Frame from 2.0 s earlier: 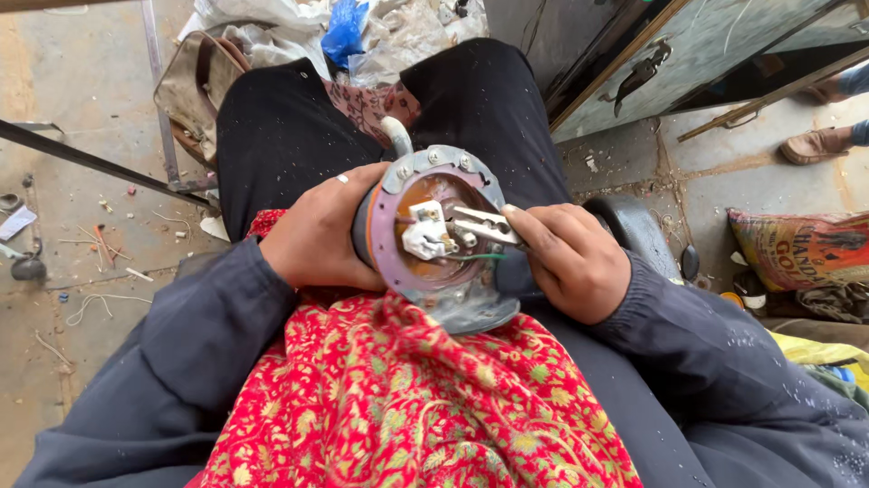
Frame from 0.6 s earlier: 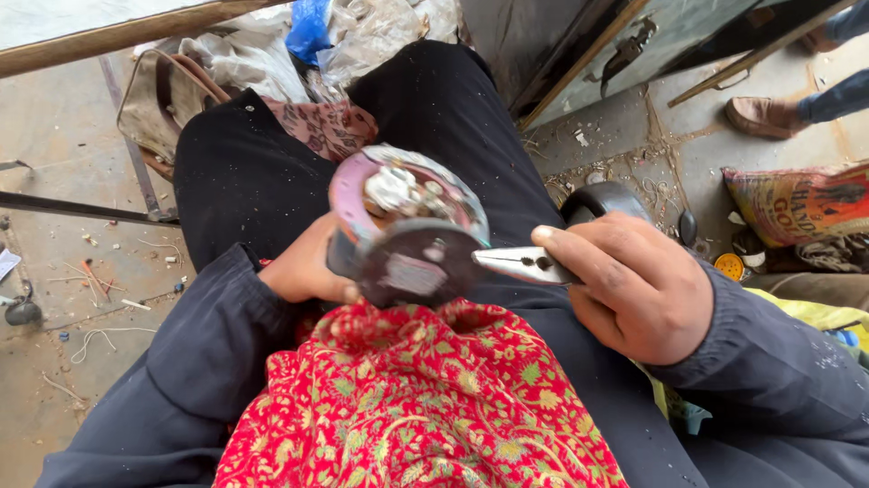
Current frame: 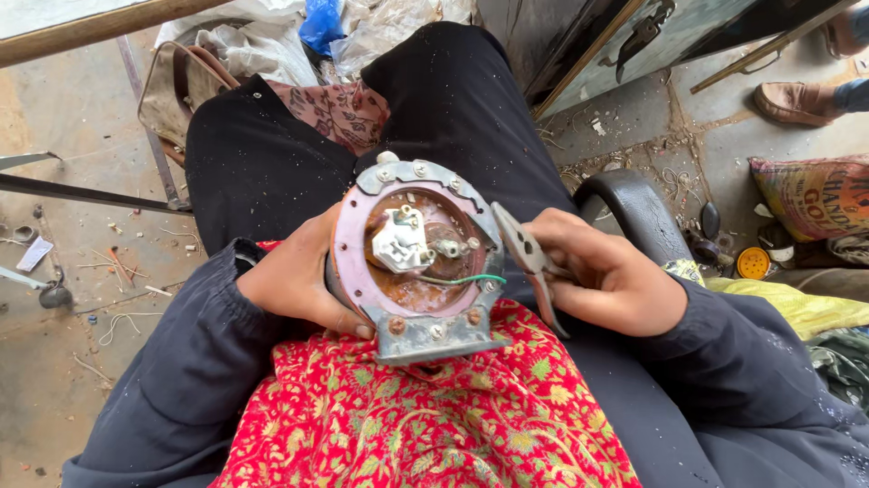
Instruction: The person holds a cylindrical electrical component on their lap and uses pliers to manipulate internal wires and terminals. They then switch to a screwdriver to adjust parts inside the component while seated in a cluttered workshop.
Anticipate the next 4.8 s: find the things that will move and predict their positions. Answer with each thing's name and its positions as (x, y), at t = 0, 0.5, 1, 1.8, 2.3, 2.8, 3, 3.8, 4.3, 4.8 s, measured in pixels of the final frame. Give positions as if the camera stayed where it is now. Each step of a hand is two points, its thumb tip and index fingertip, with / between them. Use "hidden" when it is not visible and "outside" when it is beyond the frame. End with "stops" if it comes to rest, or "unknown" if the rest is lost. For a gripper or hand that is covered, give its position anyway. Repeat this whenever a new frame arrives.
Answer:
grey cylindrical electrical component with pink rim: (414, 258) (417, 255) (419, 263) (422, 265) (421, 266) (419, 263) (418, 261) (418, 237) stops
metal long-nose pliers: (531, 263) (519, 264) (525, 267) (525, 273) (516, 273) (511, 270) (510, 267) (510, 232) stops
left hand: (369, 338)/(397, 197) (376, 333)/(404, 191) (380, 334)/(394, 197) (385, 329)/(389, 200) (384, 329)/(389, 197) (387, 327)/(387, 194) (387, 325)/(387, 195) (380, 309)/(390, 193) (395, 307)/(384, 191) (393, 304)/(382, 191)
right hand: (547, 293)/(508, 237) (541, 292)/(499, 230) (551, 294)/(500, 241) (548, 301)/(503, 236) (558, 310)/(511, 259) (545, 325)/(502, 254) (538, 334)/(501, 254) (531, 272)/(506, 218) (523, 273)/(523, 213) (541, 277)/(529, 252)

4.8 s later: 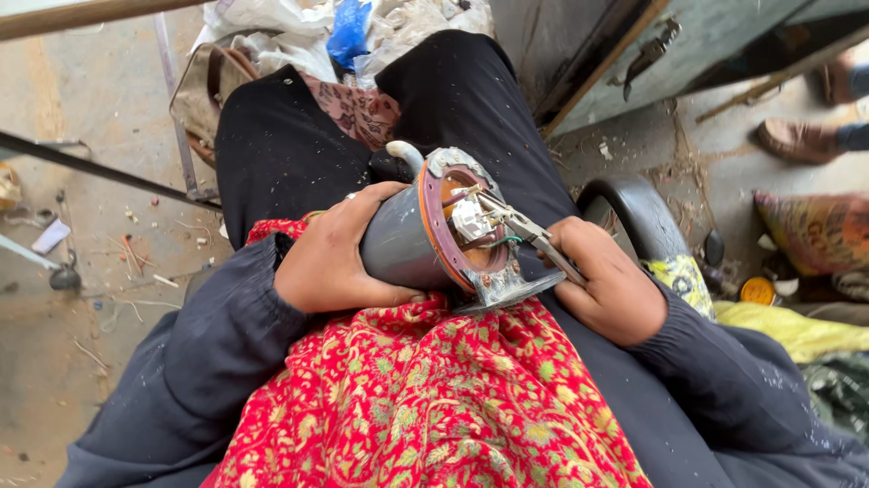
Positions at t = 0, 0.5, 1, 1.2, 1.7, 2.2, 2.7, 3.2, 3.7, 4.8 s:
grey cylindrical electrical component with pink rim: (441, 230) (314, 199) (340, 243) (335, 242) (345, 255) (347, 250) (347, 250) (347, 239) (325, 236) (319, 264)
metal long-nose pliers: (532, 235) (552, 126) hidden hidden hidden hidden hidden hidden hidden (404, 245)
left hand: (411, 298)/(407, 187) (321, 297)/(258, 169) (336, 313)/(275, 207) (329, 315)/(271, 209) (332, 317)/(289, 211) (334, 315)/(294, 209) (331, 319)/(290, 212) (334, 312)/(297, 205) (316, 321)/(281, 204) (239, 299)/(278, 210)
right hand: (556, 282)/(546, 257) (560, 201)/(544, 169) outside (390, 186)/(376, 164) (388, 218)/(378, 199) (385, 233)/(362, 203) (395, 238)/(363, 207) outside outside (428, 281)/(387, 219)

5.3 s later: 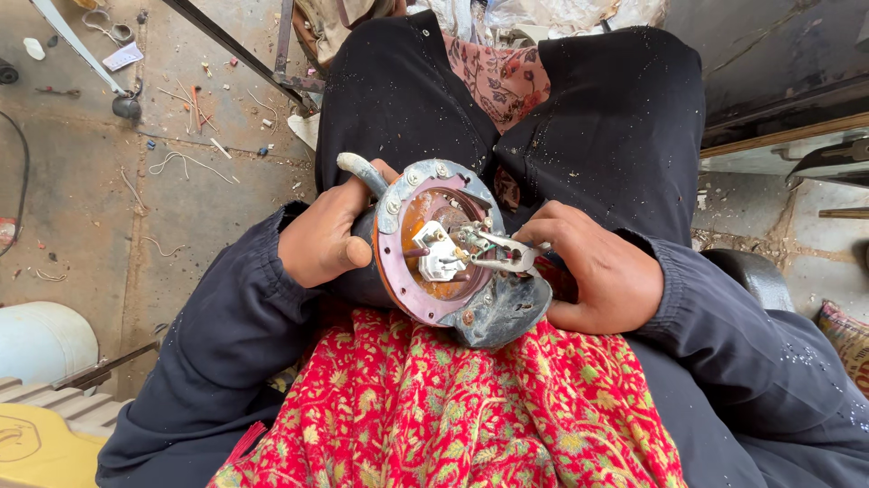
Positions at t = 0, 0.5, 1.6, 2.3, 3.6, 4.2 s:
grey cylindrical electrical component with pink rim: (434, 247) (431, 245) (521, 243) (543, 270) (501, 230) (478, 237)
metal long-nose pliers: (524, 258) (527, 255) (618, 281) (654, 310) (566, 265) (558, 253)
left hand: (354, 257)/(408, 189) (357, 251)/(406, 190) (495, 243)/(498, 181) (520, 268)/(534, 201) (468, 200)/(509, 172) (443, 226)/(453, 187)
right hand: (539, 302)/(518, 236) (549, 297)/(523, 238) (632, 324)/(638, 270) (679, 354)/(666, 289) (564, 305)/(571, 255) (581, 317)/(562, 243)

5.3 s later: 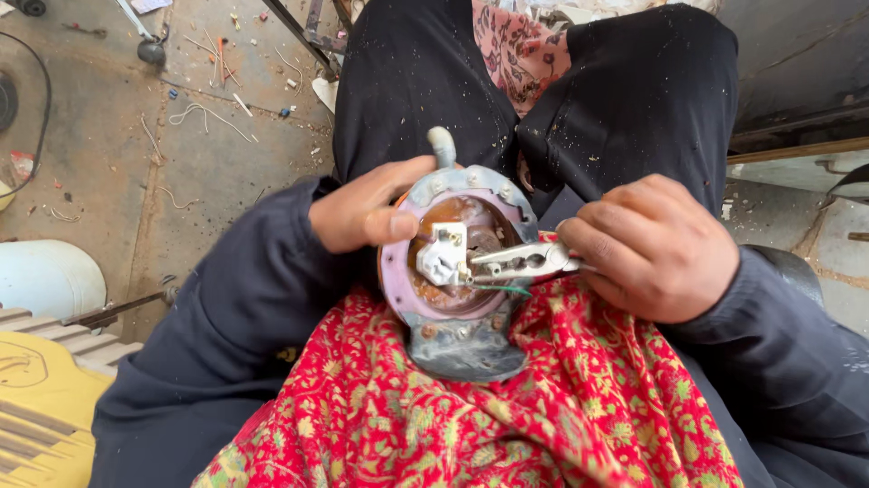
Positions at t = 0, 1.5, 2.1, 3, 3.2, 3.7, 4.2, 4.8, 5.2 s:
grey cylindrical electrical component with pink rim: (455, 258) (460, 210) (480, 251) (552, 246) (583, 250) (604, 247) (613, 247) (613, 243) (614, 255)
metal long-nose pliers: (554, 258) (563, 231) (583, 307) (661, 331) (650, 337) (663, 354) stops
left hand: (412, 220)/(460, 189) (423, 196)/(420, 174) (449, 246)/(452, 189) (555, 207)/(564, 187) (583, 217)/(590, 197) (639, 218)/(641, 202) (650, 221)/(653, 208) (655, 217)/(653, 204) (657, 233)/(638, 210)
right hand: (582, 258)/(564, 221) (590, 266)/(568, 213) (613, 333)/(577, 302) (646, 371)/(644, 330) (635, 375)/(645, 331) (641, 386)/(651, 351) (642, 392)/(650, 360) stops

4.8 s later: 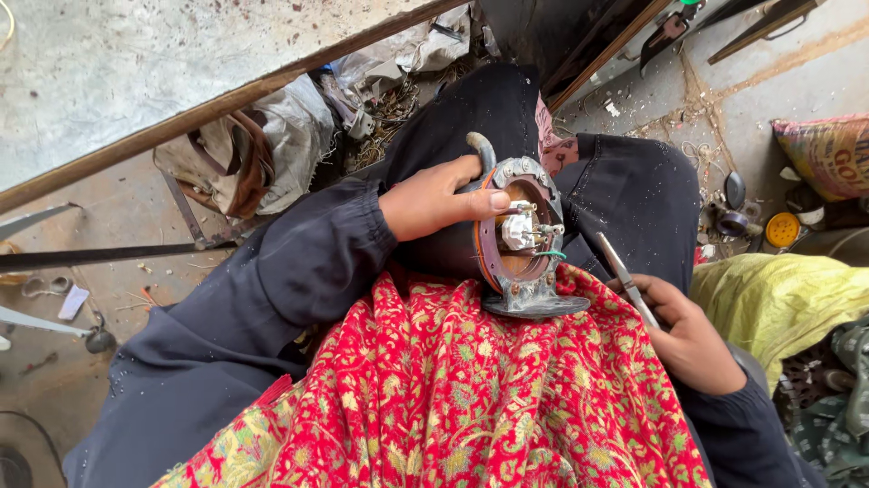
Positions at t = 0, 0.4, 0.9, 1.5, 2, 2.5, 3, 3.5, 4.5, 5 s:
grey cylindrical electrical component with pink rim: (497, 233) (503, 243) (495, 255) (485, 263) (483, 262) (481, 261) (483, 248) (478, 245) (474, 244) (484, 254)
metal long-nose pliers: (626, 281) (625, 278) (635, 252) (624, 250) (619, 251) (618, 262) (628, 258) (618, 259) (607, 269) (597, 298)
left hand: (503, 200)/(509, 177) (513, 211)/(501, 190) (501, 239)/(464, 219) (488, 246)/(452, 225) (482, 246)/(451, 225) (470, 247)/(455, 220) (468, 219)/(472, 203) (463, 218)/(472, 199) (455, 217)/(461, 198) (462, 228)/(471, 200)
right hand: (624, 319)/(614, 285) (625, 318)/(616, 284) (635, 289)/(620, 260) (624, 286)/(609, 258) (618, 288)/(604, 262) (620, 300)/(605, 266) (631, 312)/(607, 256) (627, 302)/(598, 253) (619, 310)/(591, 266) (606, 332)/(591, 308)

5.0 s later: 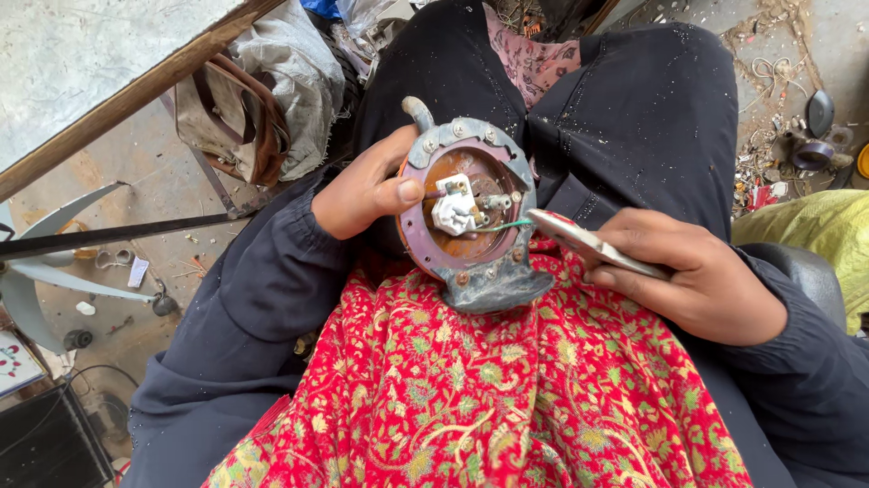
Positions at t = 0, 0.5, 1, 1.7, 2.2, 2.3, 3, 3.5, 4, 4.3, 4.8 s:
grey cylindrical electrical component with pink rim: (459, 210) (461, 212) (448, 202) (430, 155) (414, 122) (418, 117) (413, 122) (411, 105) (402, 105) (399, 108) (403, 119)
metal long-nose pliers: (597, 248) (565, 211) (607, 156) outside outside outside hidden hidden outside outside outside
left hand: (417, 185)/(449, 151) (422, 187)/(453, 150) (406, 161)/(462, 132) (398, 107)/(457, 104) (371, 74)/(412, 61) (373, 69)/(410, 67) (371, 66)/(405, 70) (363, 50)/(404, 57) (355, 43)/(402, 56) (352, 45)/(398, 55) (364, 61)/(399, 64)
right hand: (608, 286)/(591, 260) (585, 253)/(570, 224) (612, 188)/(620, 162) outside unknown

